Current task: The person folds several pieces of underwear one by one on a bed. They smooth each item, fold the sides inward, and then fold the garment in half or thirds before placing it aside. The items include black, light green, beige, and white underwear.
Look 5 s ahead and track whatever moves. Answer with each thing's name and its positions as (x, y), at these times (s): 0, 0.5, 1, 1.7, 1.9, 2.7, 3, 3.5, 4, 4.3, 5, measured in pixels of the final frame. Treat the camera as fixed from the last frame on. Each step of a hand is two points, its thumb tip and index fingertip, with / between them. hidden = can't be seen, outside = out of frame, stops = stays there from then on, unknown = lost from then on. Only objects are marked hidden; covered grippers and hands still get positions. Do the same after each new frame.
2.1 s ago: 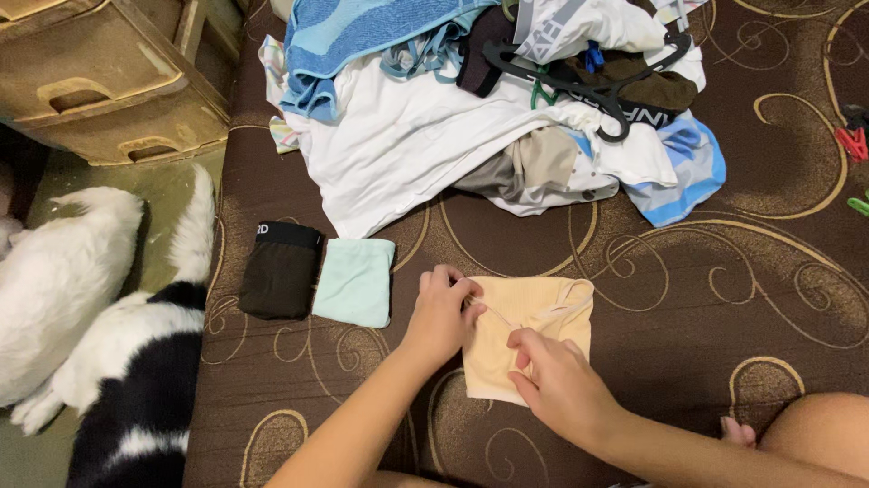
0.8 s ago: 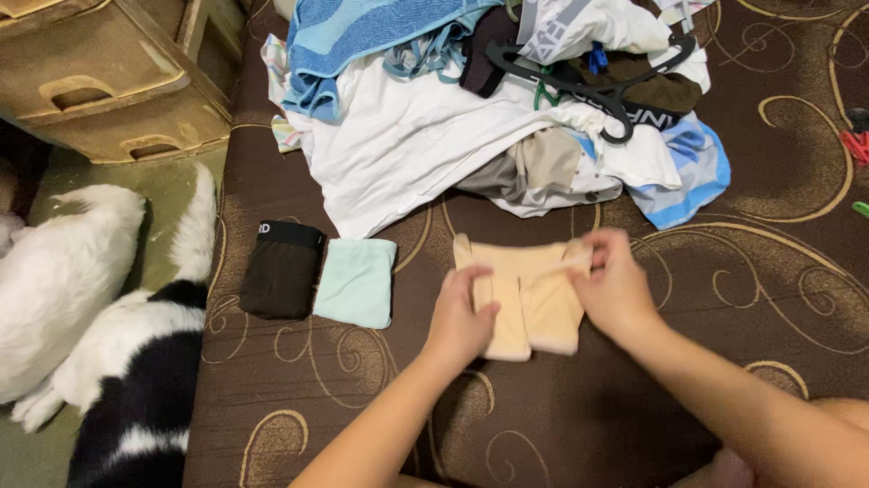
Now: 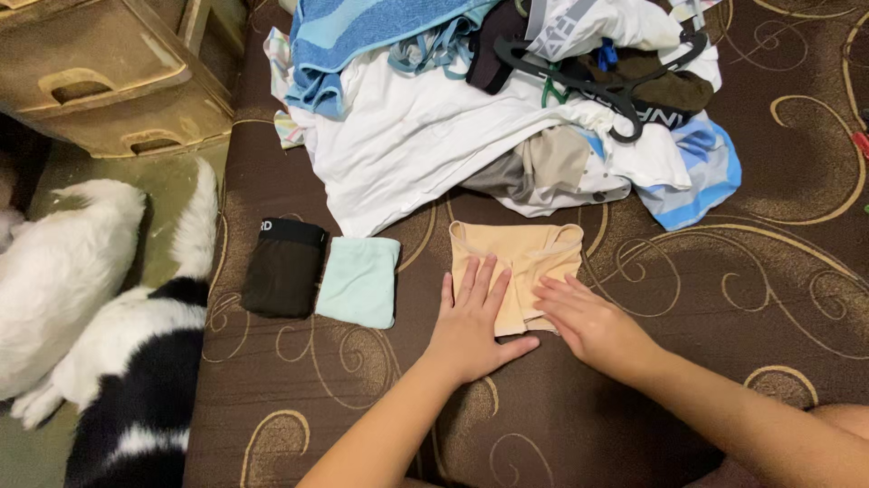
beige underwear: (517, 271) (517, 271) (512, 274) (558, 276) (552, 272) (502, 255) (462, 305) (356, 274) (342, 269) (353, 251) (356, 283)
white briefs with grey waistband: (592, 24) (592, 24) (592, 24) (592, 24) (592, 24) (592, 24) (592, 24) (592, 24) (592, 24) (592, 24) (665, 86)
black plastic hanger: (607, 89) (607, 89) (607, 89) (607, 89) (607, 89) (607, 89) (607, 89) (607, 89) (607, 89) (603, 81) outside
blue clothespin: (607, 56) (607, 56) (607, 56) (607, 56) (607, 56) (607, 56) (607, 56) (607, 56) (607, 56) (607, 56) outside
left hand: (532, 345)/(501, 270) (510, 290)/(492, 253) (496, 295)/(463, 278) (549, 283)/(551, 254) (565, 314)/(553, 256) (499, 284)/(493, 263) (450, 309)/(420, 239) (346, 254)/(338, 253) (387, 258)/(360, 222) (385, 267)/(364, 234) (662, 100)/outside
right hand: (552, 324)/(538, 306) (522, 321)/(523, 261) (519, 314)/(528, 263) (569, 288)/(579, 267) (567, 290)/(567, 245) (536, 259)/(539, 251) (480, 268)/(465, 258) (470, 275)/(464, 245) (556, 139)/(558, 143) (583, 109)/(593, 77) outside

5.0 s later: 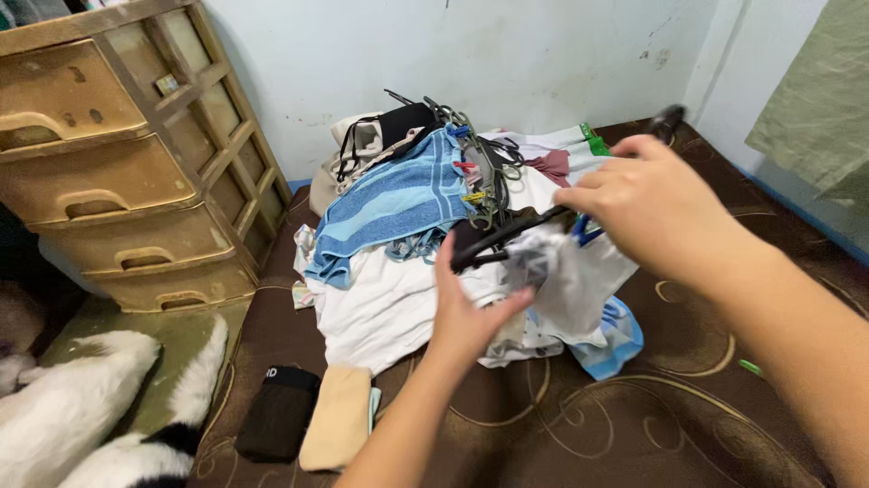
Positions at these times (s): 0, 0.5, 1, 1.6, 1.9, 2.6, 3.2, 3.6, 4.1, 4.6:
white briefs with grey waistband: (563, 282) (539, 338) (524, 365) (554, 385) (577, 368) (608, 369) (521, 409) (526, 378) (533, 358) (539, 397)
black plastic hanger: (563, 217) (557, 210) (481, 256) (607, 273) (648, 267) (682, 254) (837, 408) (738, 373) stops
blue clothespin: (584, 230) (570, 253) (667, 270) hidden hidden hidden (710, 343) stops
left hand: (528, 300)/(453, 236) (535, 272)/(535, 270) (502, 294)/(498, 292) (559, 313)/(554, 315) (551, 310)/(548, 316) (578, 344)/(565, 334) (514, 317)/(499, 305) (473, 319)/(482, 300) (419, 331)/(414, 325) (431, 336)/(438, 342)
right hand: (598, 211)/(566, 194) (574, 265)/(557, 253) (676, 264)/(665, 266) (642, 298)/(634, 297) (681, 293)/(686, 280) (693, 292)/(686, 282) (795, 340)/outside (608, 340)/(607, 319) (649, 305)/(638, 298) (643, 307)/(629, 317)

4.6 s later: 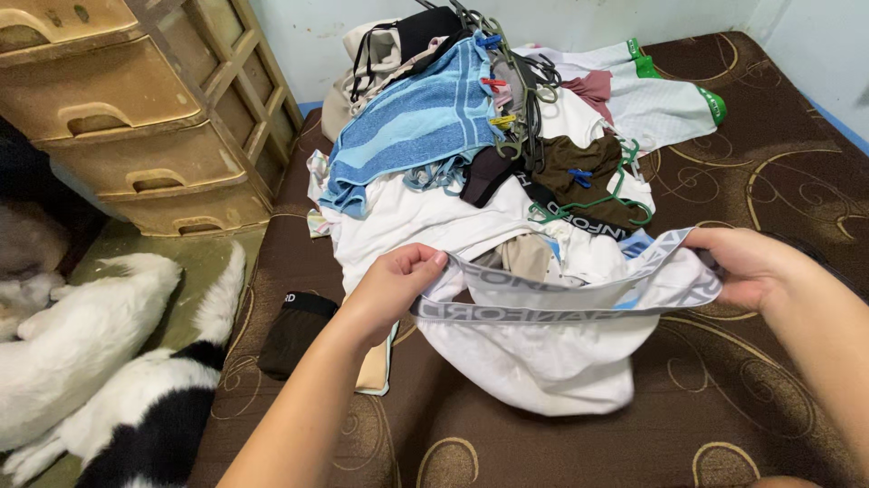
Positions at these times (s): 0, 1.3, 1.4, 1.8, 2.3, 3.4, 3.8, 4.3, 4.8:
white briefs with grey waistband: (550, 325) (576, 251) (574, 266) (577, 322) (573, 299) (516, 270) (525, 253) (560, 255) (532, 318)
left hand: (442, 258)/(449, 266) (462, 305)/(422, 315) (481, 318)/(443, 350) (469, 307)/(451, 341) (489, 298)/(432, 286) (417, 237)/(405, 204) (402, 228)/(400, 218) (388, 232)/(386, 223) (430, 266)/(413, 235)
right hand: (676, 238)/(659, 248) (599, 205)/(625, 188) (595, 200)/(636, 187) (630, 262)/(640, 253) (650, 279)/(655, 280) (653, 284)/(646, 267) (692, 234)/(697, 222) (767, 244)/(758, 223) (641, 262)/(663, 242)

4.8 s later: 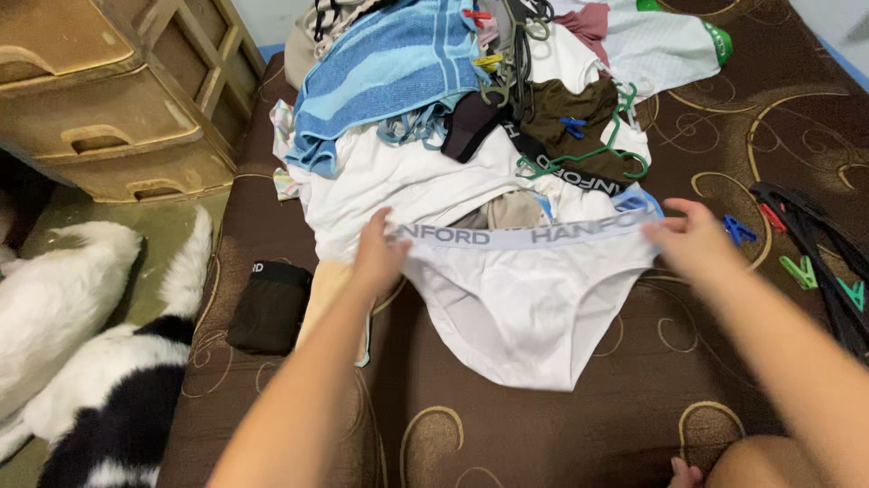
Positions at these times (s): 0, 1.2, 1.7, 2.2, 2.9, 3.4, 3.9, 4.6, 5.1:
white briefs with grey waistband: (523, 291) (518, 343) (518, 345) (513, 338) (513, 341) (516, 350) (515, 348) (515, 336) (517, 345)
left hand: (409, 237)/(388, 203) (495, 465)/(499, 421) (421, 287)/(400, 275) (503, 337)/(499, 306) (504, 402)/(501, 378) (474, 329)/(464, 312) (425, 285)/(413, 273) (496, 354)/(494, 320) (522, 435)/(507, 411)
right hand: (642, 227)/(666, 204) (574, 441)/(555, 407) (600, 271)/(607, 263) (530, 334)/(529, 294) (550, 413)/(565, 383) (573, 381)/(582, 357) (575, 263)/(575, 265) (546, 344)/(540, 306) (559, 445)/(551, 420)

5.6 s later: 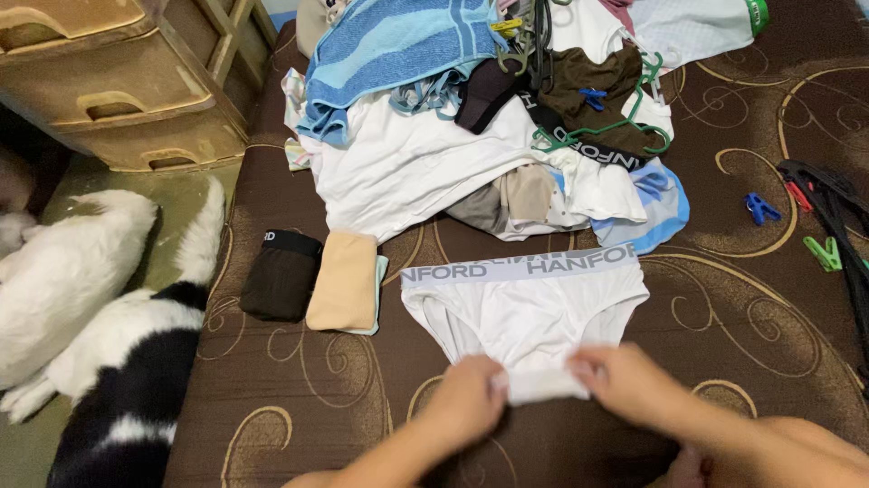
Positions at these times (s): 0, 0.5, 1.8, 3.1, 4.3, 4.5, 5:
white briefs with grey waistband: (527, 319) (521, 291) (522, 296) (533, 309) (553, 297) stops
left hand: (500, 386)/(500, 376) (486, 272)/(468, 268) (484, 276)/(479, 261) (423, 305)/(431, 294) (489, 282)/(484, 254) (486, 287)/(454, 262) (528, 298)/(522, 261)
right hand: (577, 370)/(573, 368) (551, 259)/(554, 244) (544, 272)/(546, 255) (506, 349)/(492, 312) (510, 316)/(530, 295) (508, 315)/(526, 294) (611, 281)/(648, 266)

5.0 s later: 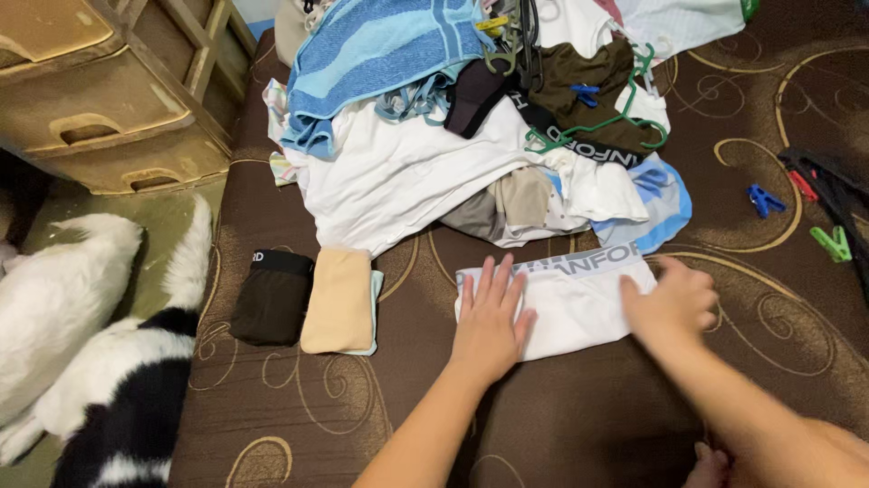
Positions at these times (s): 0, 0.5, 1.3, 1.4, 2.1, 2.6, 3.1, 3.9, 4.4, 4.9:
white briefs with grey waistband: (559, 306) (532, 307) (528, 306) (536, 306) (520, 315) (514, 314) (479, 316) (484, 316) (385, 296) (269, 288)
left hand: (527, 312)/(518, 272) (528, 315)/(494, 266) (521, 301)/(502, 263) (525, 299)/(512, 259) (467, 308)/(452, 289) (503, 328)/(480, 292) (459, 291)/(456, 302) (455, 312)/(428, 296) (364, 290)/(348, 285) (249, 292)/(254, 269)
right hand: (612, 286)/(650, 267) (558, 298)/(571, 285) (560, 303)/(547, 293) (574, 288)/(561, 272) (554, 310)/(566, 269) (526, 297)/(549, 285) (488, 316)/(479, 304) (487, 332)/(506, 259) (407, 274)/(430, 239) (426, 346)/(415, 310)

